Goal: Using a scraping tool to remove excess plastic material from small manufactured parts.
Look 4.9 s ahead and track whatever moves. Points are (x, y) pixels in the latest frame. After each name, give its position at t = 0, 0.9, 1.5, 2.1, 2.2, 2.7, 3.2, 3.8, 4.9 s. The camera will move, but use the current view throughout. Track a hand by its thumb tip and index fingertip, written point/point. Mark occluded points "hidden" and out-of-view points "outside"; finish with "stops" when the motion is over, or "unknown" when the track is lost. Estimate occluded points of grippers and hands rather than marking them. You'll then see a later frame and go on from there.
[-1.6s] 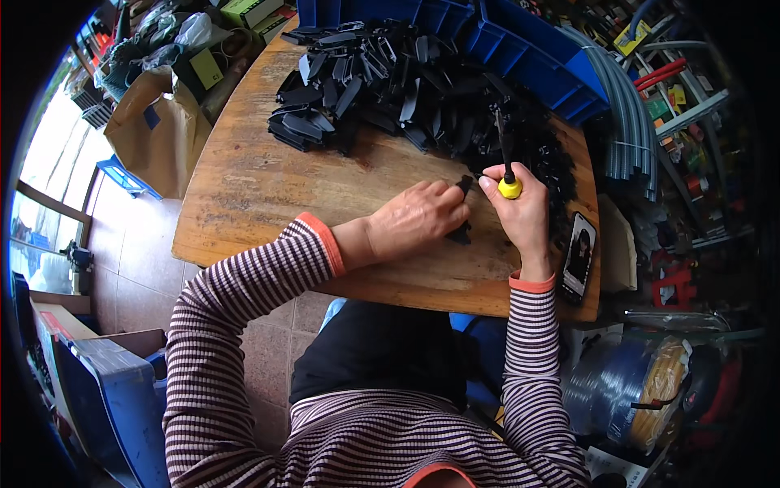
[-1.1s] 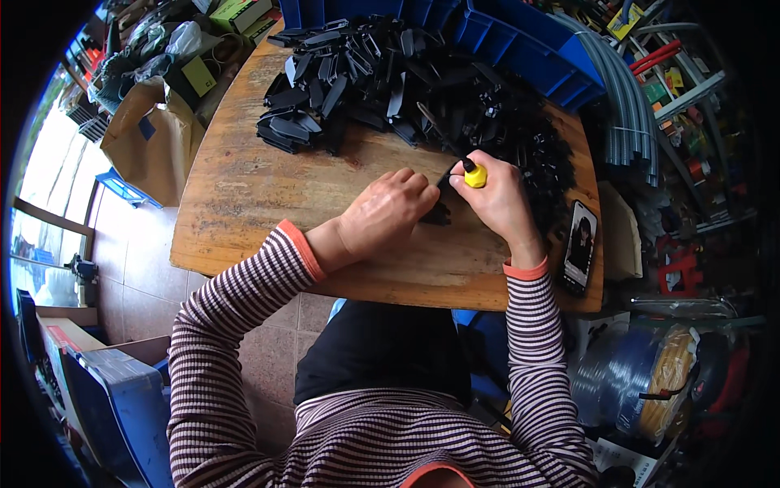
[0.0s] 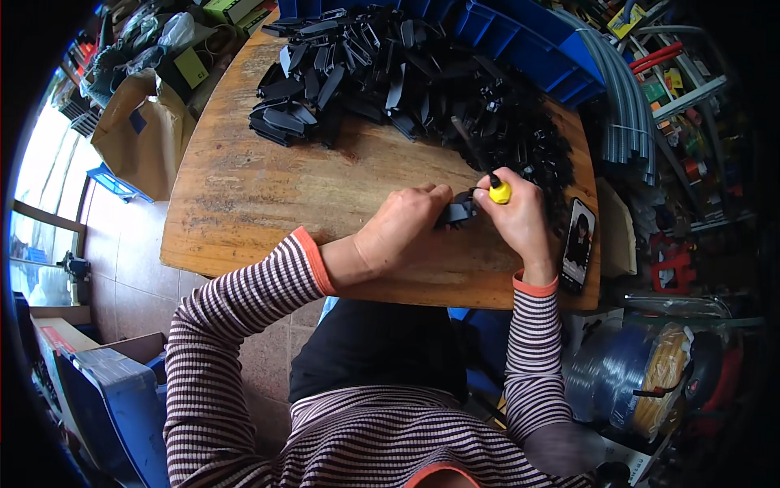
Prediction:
yellow-handled scraping tool: (497, 188) (469, 198) (569, 156) (510, 261) (511, 258) (524, 194) (488, 195) (476, 231) (507, 200)
bunch of black plastic parts: (455, 211) (457, 248) (454, 245) outside hidden hidden hidden hidden hidden
left hand: (442, 231)/(444, 206) (441, 253)/(448, 244) (452, 231)/(467, 220) outside (529, 29)/(541, 21) (423, 141)/(459, 133) (420, 278)/(455, 266) (427, 271)/(460, 261) (416, 139)/(425, 117)
right hand: (481, 188)/(488, 184) (464, 201)/(469, 192) (518, 149)/(517, 148) (508, 261)/(517, 245) (508, 262)/(516, 247) (492, 200)/(495, 201) (467, 199)/(472, 195) (474, 224)/(479, 215) (501, 209)/(513, 196)

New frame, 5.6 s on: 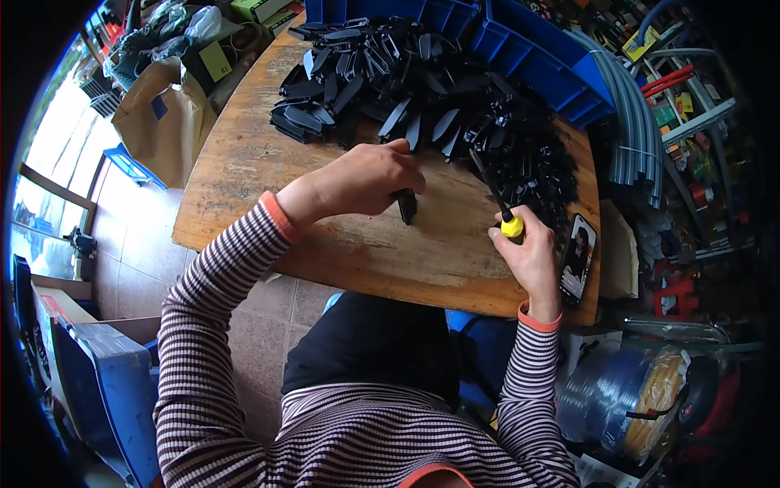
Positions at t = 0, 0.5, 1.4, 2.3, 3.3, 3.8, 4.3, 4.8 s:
yellow-handled scraping tool: (509, 221) (526, 206) (461, 205) (507, 189) (478, 239) (505, 208) (454, 214) (550, 165)
bunch of black plastic parts: (406, 201) (483, 224) (448, 244) (433, 181) (440, 212) (444, 229) (441, 238) (441, 235)
left hand: (403, 187)/(421, 182) (464, 219)/(486, 217) (435, 255)/(457, 241) (422, 192)/(433, 175) (418, 142)/(425, 125) (427, 243)/(439, 221) (427, 263)/(440, 244) (425, 259)/(440, 243)
right hand: (493, 229)/(503, 222) (502, 209)/(513, 206) (466, 207)/(469, 197) (500, 190)/(511, 185) (473, 244)/(477, 230) (483, 206)/(489, 201) (452, 206)/(456, 196) (488, 144)/(486, 150)

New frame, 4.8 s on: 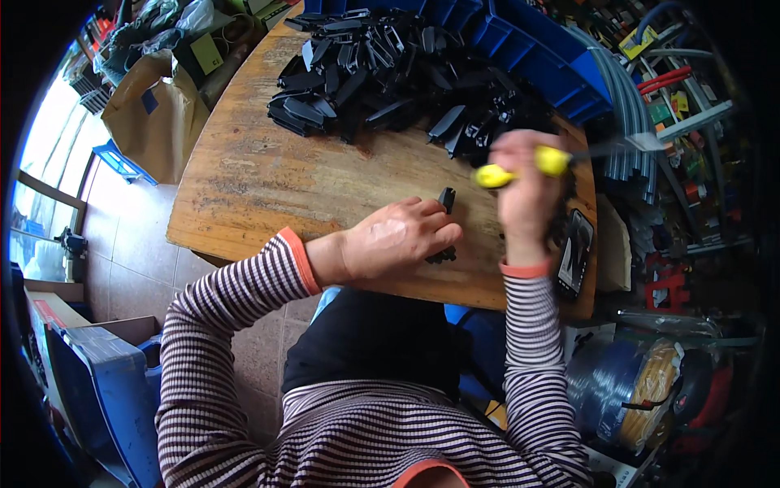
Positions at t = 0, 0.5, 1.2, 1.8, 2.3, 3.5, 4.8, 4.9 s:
yellow-handled scraping tool: (555, 161) (514, 176) (507, 195) (463, 205) (507, 213) (437, 211) (453, 206) (450, 206)
bunch of black plastic parts: (444, 229) (445, 176) hidden hidden hidden hidden hidden hidden
black plastic part: hidden hidden hidden (428, 41) hidden (426, 202) stops
left hand: (428, 253)/(443, 237) (432, 177)/(443, 165) (429, 83)/(450, 82) (421, 77)/(429, 56) (435, 211)/(431, 193) (413, 257)/(437, 233) (409, 254)/(431, 229) (411, 252)/(432, 228)
right hand: (493, 138)/(490, 145) (501, 177)/(512, 170) (491, 195)/(501, 185) (468, 205)/(471, 191) (487, 212)/(496, 204) (440, 201)/(439, 191) (441, 210)/(445, 197) (439, 209)/(443, 196)

